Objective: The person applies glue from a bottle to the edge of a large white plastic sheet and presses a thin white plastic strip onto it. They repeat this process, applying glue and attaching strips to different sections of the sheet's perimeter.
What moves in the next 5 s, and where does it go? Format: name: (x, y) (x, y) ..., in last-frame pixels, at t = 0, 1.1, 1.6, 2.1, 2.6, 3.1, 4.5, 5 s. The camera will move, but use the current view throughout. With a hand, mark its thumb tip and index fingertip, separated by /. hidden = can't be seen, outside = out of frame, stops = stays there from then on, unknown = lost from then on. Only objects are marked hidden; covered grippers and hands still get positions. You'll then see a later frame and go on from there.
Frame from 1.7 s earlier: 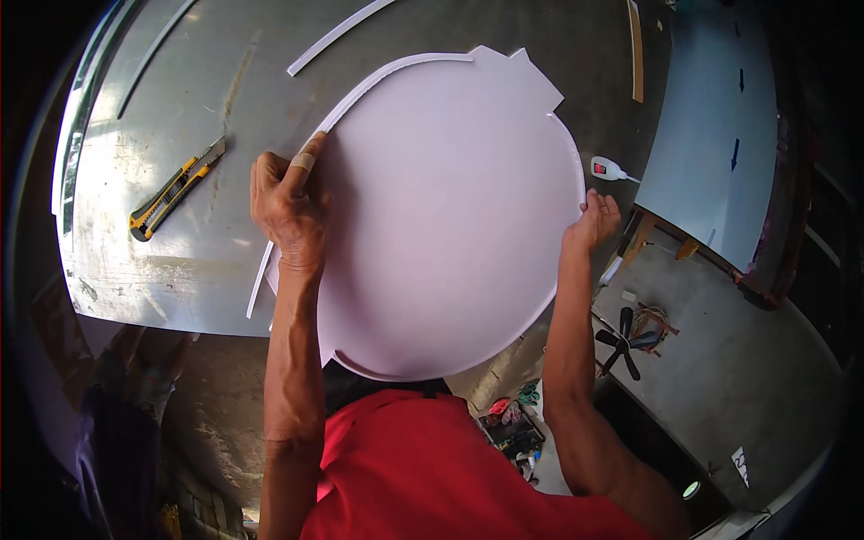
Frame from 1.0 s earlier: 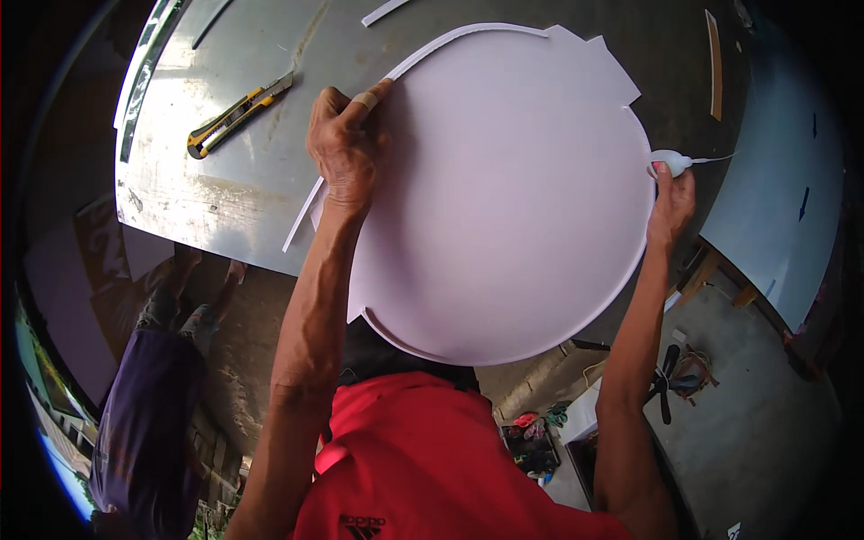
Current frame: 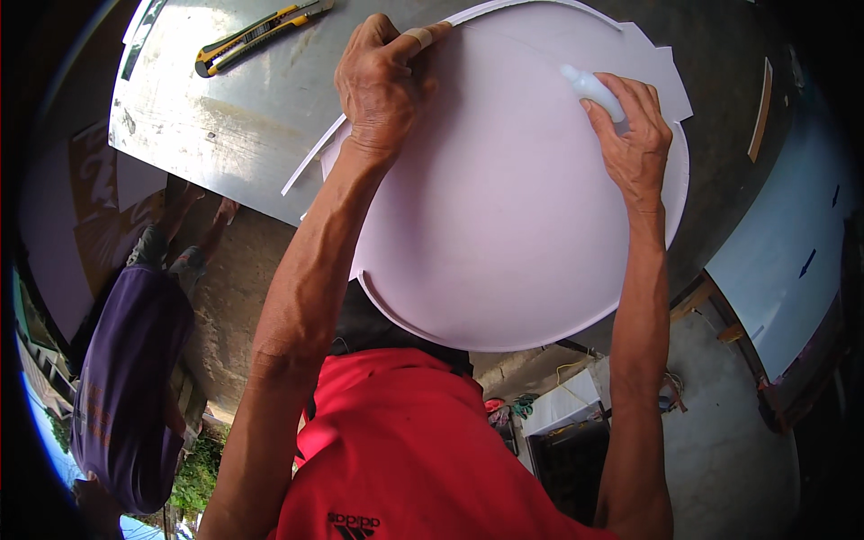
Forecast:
small white glue bottle: (595, 94) (603, 92) (613, 95) (671, 145) (705, 206) stops
thin white plastic strip: (450, 22) (450, 21) (450, 21) (452, 24) (449, 22) (456, 23) (456, 36) (420, 48)
left hand: (428, 56)/(443, 25) (432, 53)/(443, 25) (433, 44)/(438, 24) (428, 51)/(438, 25) (432, 44)/(443, 24) (435, 54)/(447, 27) (448, 56)/(463, 33) (416, 75)/(412, 59)
right hand: (588, 100)/(597, 75) (595, 98)/(606, 75) (605, 99)/(619, 80) (664, 149)/(673, 131) (699, 203)/(709, 207) (519, 34)/(520, 78) (493, 18)/(508, 32) (468, 24)/(494, 38)

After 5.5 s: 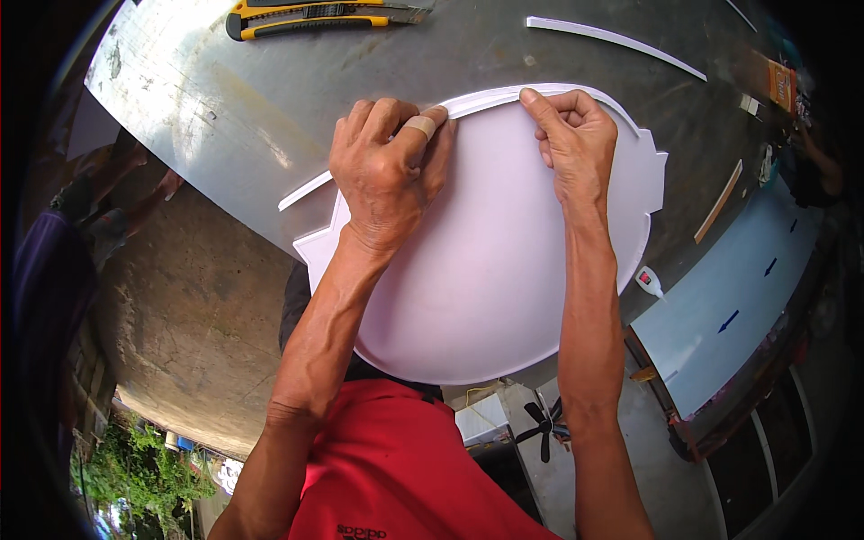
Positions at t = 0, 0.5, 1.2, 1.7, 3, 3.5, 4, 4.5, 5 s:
left hand: (443, 126)/(440, 112) (442, 125)/(438, 115) (462, 115)/(458, 107) (462, 119)/(453, 113) stops
right hand: (522, 91)/(538, 111) (510, 109)/(513, 89) (505, 106)/(509, 91) (498, 108)/(506, 92) (486, 116)/(492, 93) (485, 114)/(492, 100) (492, 113)/(498, 95) (491, 111)/(497, 102) (503, 114)/(510, 84)

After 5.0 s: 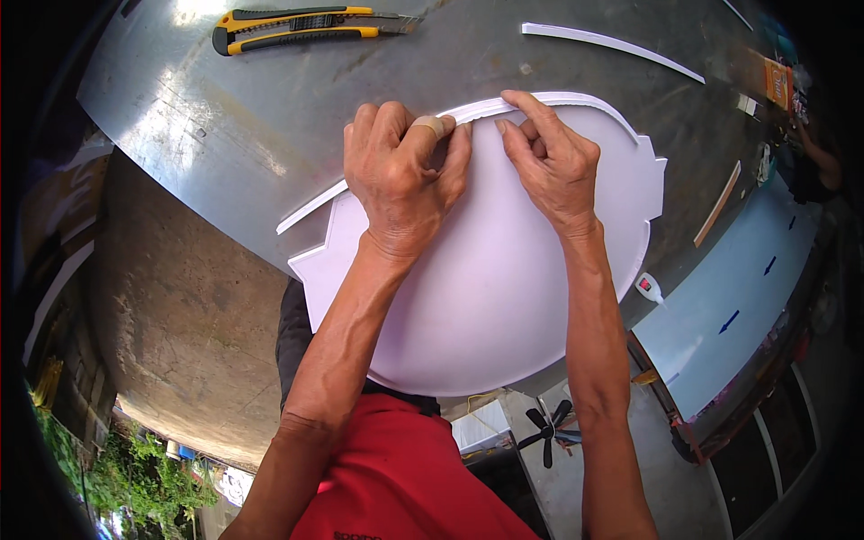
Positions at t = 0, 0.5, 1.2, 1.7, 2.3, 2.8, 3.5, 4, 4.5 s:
left hand: (460, 132)/(448, 128) (461, 134)/(448, 130) (456, 145)/(480, 113) (465, 136)/(478, 114) (449, 141)/(447, 127) (449, 139)/(439, 133) (451, 138)/(442, 135) (450, 137)/(442, 133) (450, 133)/(441, 128)
right hand: (502, 125)/(509, 95) (493, 121)/(501, 105) (502, 121)/(508, 101) (499, 116)/(507, 98) (503, 122)/(513, 107) (501, 119)/(509, 109) (527, 136)/(531, 119) (545, 175)/(551, 160) (489, 142)/(494, 112)

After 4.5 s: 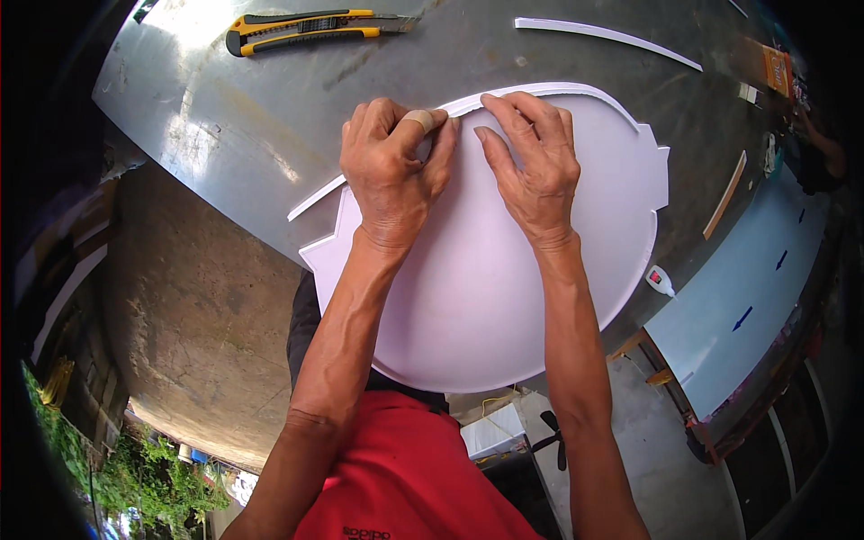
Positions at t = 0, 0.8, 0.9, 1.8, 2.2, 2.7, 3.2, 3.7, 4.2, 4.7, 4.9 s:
thin white plastic strip: (459, 107) (452, 109) (453, 110) (447, 113) (446, 112) (444, 116) (439, 117) (431, 122) stops
left hand: (450, 126)/(440, 121) (454, 125)/(444, 122) (455, 124)/(446, 121) (442, 129)/(438, 119) (440, 131)/(439, 118) (439, 136)/(433, 131) (432, 136)/(431, 123) (422, 142)/(410, 136) (424, 142)/(413, 143) stops
right hand: (488, 133)/(490, 103) (476, 114)/(473, 100) (476, 114)/(473, 99) (470, 117)/(470, 103) (464, 120)/(463, 106) (466, 120)/(462, 107) (462, 123)/(454, 108) (456, 125)/(448, 112) (455, 122)/(451, 108) (452, 127)/(445, 115) (455, 124)/(444, 111)

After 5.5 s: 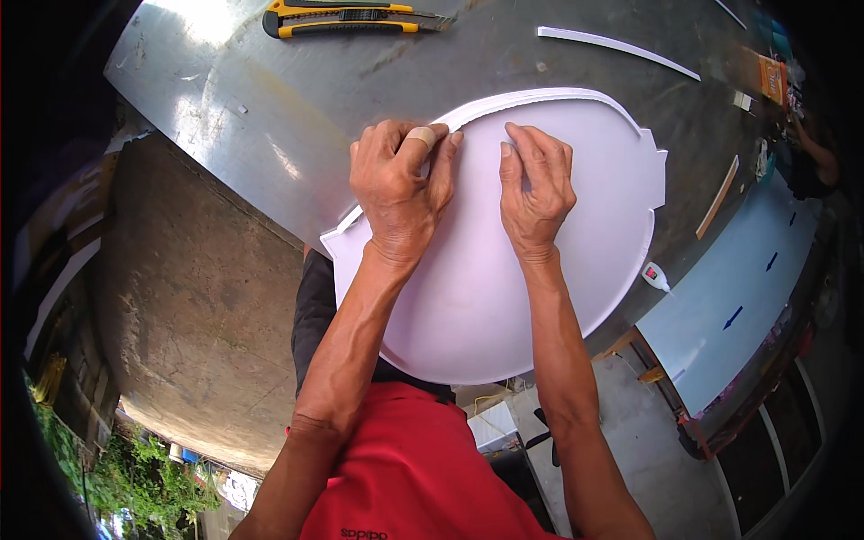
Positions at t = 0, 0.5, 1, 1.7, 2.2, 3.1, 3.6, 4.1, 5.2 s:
small white glue bottle: (655, 277) (655, 277) (655, 277) (655, 277) (655, 277) (655, 277) (656, 277) (622, 260) (597, 209)
thin white plastic strip: (466, 115) (478, 107) (480, 110) (479, 110) (487, 106) (485, 76) (483, 83) stops
left hand: (454, 137)/(443, 132) (465, 126)/(456, 117) (464, 128)/(459, 121) (457, 130)/(456, 119) (454, 130)/(460, 118) (433, 98)/(434, 87) (448, 100)/(444, 88) (448, 98)/(446, 88) (456, 104)/(457, 92)
right hand: (508, 146)/(509, 122) (506, 118)/(518, 104) (503, 115)/(514, 108) (498, 119)/(506, 101) (565, 155)/(573, 141) (619, 274)/(633, 278) (644, 259)/(645, 257) (598, 229)/(614, 213) (581, 179)/(590, 160)

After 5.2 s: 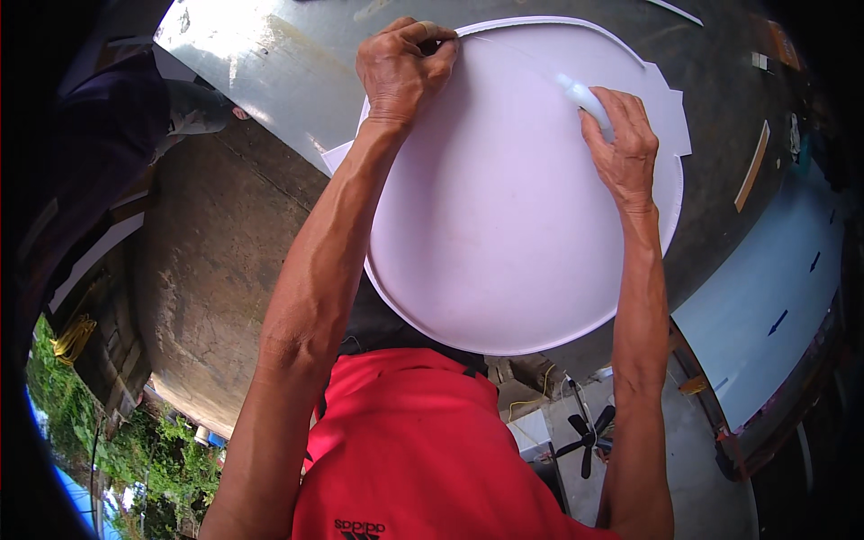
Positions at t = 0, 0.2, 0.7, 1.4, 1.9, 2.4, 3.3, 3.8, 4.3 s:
small white glue bottle: (586, 101) (585, 102) (587, 100) (601, 105) (630, 123) (706, 225) (698, 226) stops
thin white plastic strip: (473, 28) (472, 27) (471, 28) (473, 28) (471, 27) (475, 28) (475, 35) (473, 42) (458, 50)
left hand: (450, 43)/(450, 34) (450, 42)/(449, 33) (450, 43)/(445, 32) (452, 42)/(448, 34) (447, 40)/(445, 32) (445, 43)/(443, 33) (455, 51)/(453, 44) (460, 57)/(453, 47) (436, 79)/(430, 71)
right hand: (588, 112)/(591, 88) (586, 111)/(589, 87) (588, 113)/(592, 89) (600, 116)/(607, 96) (617, 133)/(635, 115) (697, 216)/(704, 219) (482, 32)/(496, 65) stops

